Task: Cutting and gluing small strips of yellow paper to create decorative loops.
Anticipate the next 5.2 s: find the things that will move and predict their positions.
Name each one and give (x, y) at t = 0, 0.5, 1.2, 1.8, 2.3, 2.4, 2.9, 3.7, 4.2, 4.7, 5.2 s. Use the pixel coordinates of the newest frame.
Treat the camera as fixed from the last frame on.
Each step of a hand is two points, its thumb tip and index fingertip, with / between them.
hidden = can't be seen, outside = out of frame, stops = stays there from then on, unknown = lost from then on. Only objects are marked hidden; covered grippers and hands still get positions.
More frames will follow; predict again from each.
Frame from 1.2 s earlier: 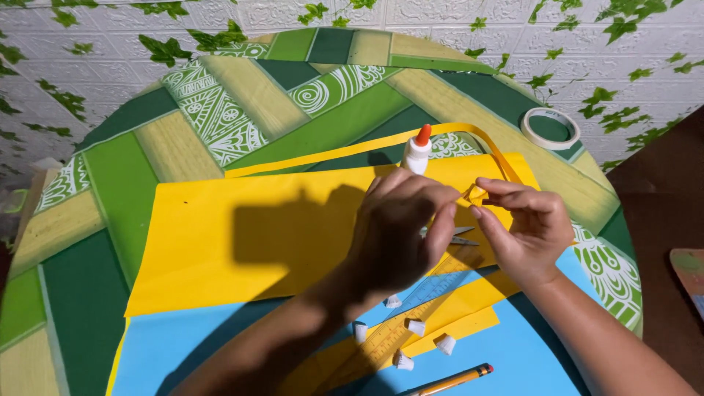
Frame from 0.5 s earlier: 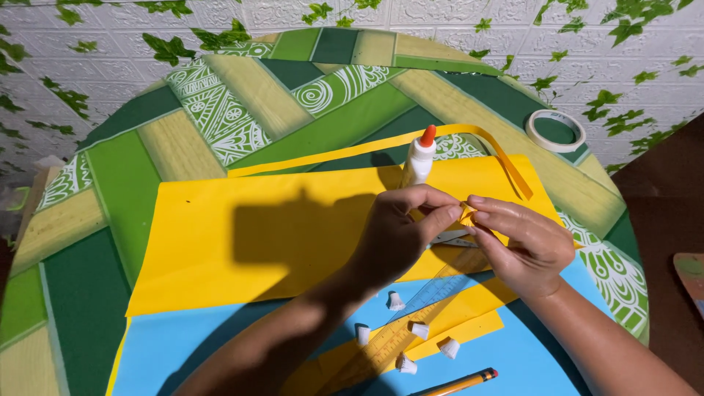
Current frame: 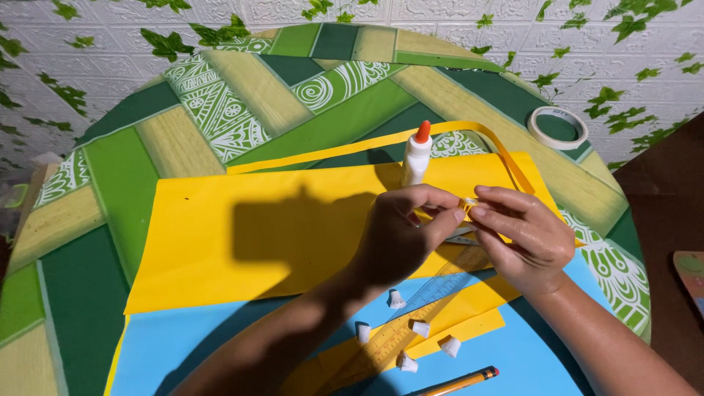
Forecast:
small yellow and white paper roll: (468, 208) (461, 209) (459, 213) (456, 213) (447, 211) (447, 211) (447, 214) (445, 212) (445, 212) (445, 211) (441, 208)
left hand: (458, 212)/(461, 209) (460, 211)/(451, 206) (458, 215)/(450, 210) (449, 221)/(447, 208) (437, 213)/(437, 212) (436, 213)/(436, 211) (438, 215)/(438, 214) (437, 212)/(437, 217) (437, 215)/(435, 218) (436, 216)/(435, 219) (430, 211)/(430, 208)
right hand: (474, 213)/(475, 213) (463, 224)/(472, 205) (456, 223)/(475, 184) (465, 216)/(468, 172) (455, 217)/(457, 173) (454, 217)/(457, 173) (454, 215)/(453, 172) (449, 214)/(451, 171) (452, 214)/(452, 173) (449, 213)/(451, 184) (450, 220)/(451, 198)

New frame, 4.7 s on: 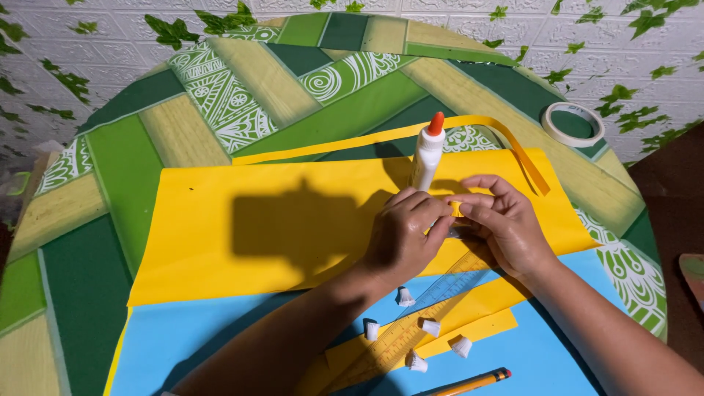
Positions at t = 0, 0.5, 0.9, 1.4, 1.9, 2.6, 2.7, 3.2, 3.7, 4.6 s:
small yellow and white paper roll: (456, 208) (452, 205) (455, 206) (461, 203) (458, 203) (491, 184) (495, 183) (492, 178) (485, 172) hidden
right hand: (460, 210)/(462, 181) (461, 217)/(462, 195) (454, 218)/(462, 197) (464, 204)/(467, 194) (468, 205)/(466, 193) (497, 189)/(491, 166) (502, 190)/(494, 165) (501, 179)/(494, 170) (494, 168)/(490, 165) (468, 104)/(478, 100)

